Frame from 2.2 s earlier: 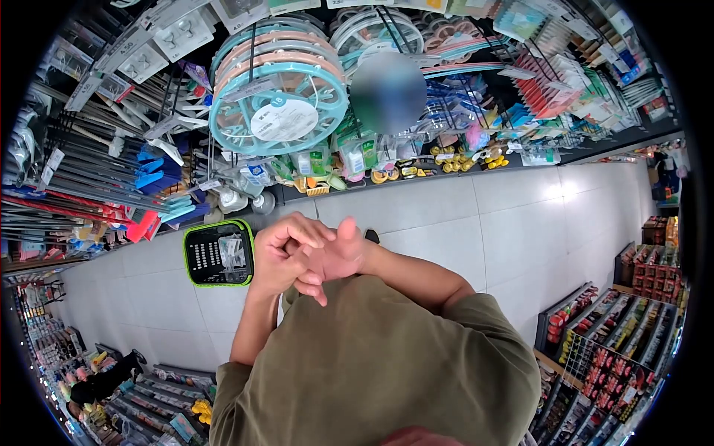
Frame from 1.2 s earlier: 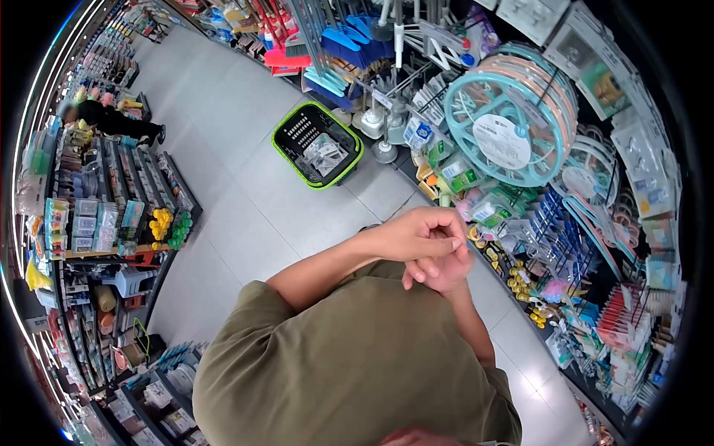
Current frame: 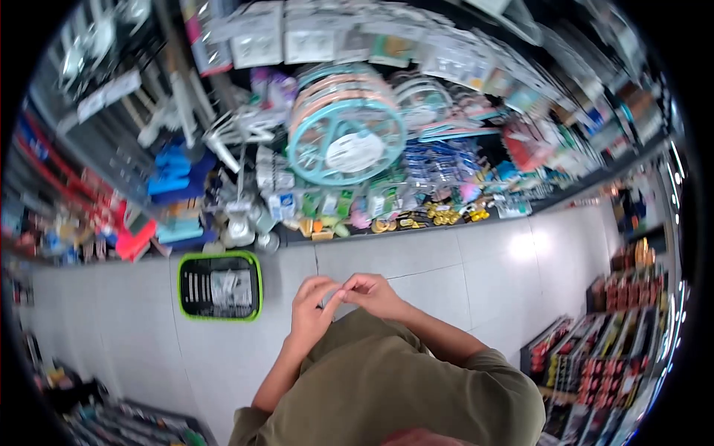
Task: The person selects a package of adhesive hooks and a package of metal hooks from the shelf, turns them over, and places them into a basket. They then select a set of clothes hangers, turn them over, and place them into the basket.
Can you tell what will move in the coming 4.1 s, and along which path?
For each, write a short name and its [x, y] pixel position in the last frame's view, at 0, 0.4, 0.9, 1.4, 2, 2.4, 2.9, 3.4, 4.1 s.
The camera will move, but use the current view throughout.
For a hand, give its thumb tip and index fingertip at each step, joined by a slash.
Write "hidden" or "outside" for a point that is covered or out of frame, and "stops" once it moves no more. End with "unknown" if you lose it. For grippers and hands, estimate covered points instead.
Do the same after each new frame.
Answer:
left hand: [339, 292]/[336, 286] [365, 294]/[359, 290] [381, 282]/[371, 278] [387, 276]/[378, 278] [386, 293]/[364, 254] [389, 325]/[395, 285] [369, 295]/[393, 274] [360, 278]/[387, 256] [352, 227]/[337, 217]
right hand: [344, 294]/[341, 293] [365, 292]/[362, 286] [382, 279]/[376, 275] [385, 273]/[380, 265] [370, 280]/[334, 256] [362, 324]/[333, 306] [380, 289]/[354, 291] [376, 264]/[357, 271] [355, 224]/[344, 227]

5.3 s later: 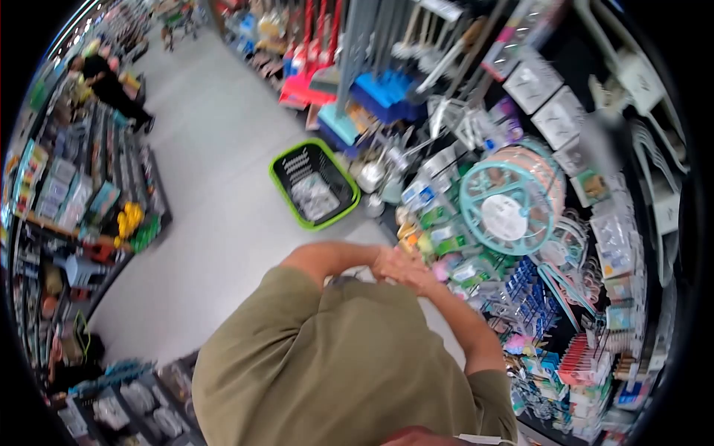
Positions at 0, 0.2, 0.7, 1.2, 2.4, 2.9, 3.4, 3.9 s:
left hand: [389, 290]/[415, 288] [379, 279]/[409, 282] [385, 235]/[400, 242] [353, 245]/[359, 242] [341, 239]/[333, 242] [337, 261]/[328, 262] [377, 253]/[368, 256] [509, 248]/[516, 243]
right hand: [394, 285]/[384, 270] [398, 279]/[381, 268] [386, 259]/[368, 258] [387, 258]/[384, 248] [429, 296]/[428, 300] [412, 352]/[408, 351] [437, 333]/[434, 334] [415, 343]/[414, 343]

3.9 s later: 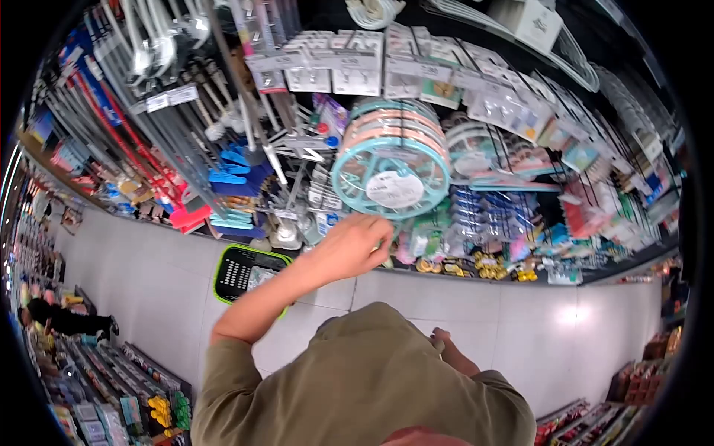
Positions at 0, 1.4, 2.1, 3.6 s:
left hand: [384, 247]/[384, 239] [442, 392]/[480, 386] [408, 396]/[435, 400] [534, 271]/[561, 254]
right hand: [429, 333]/[430, 333] [443, 321]/[442, 322] [442, 343]/[441, 347] [433, 176]/[432, 165]

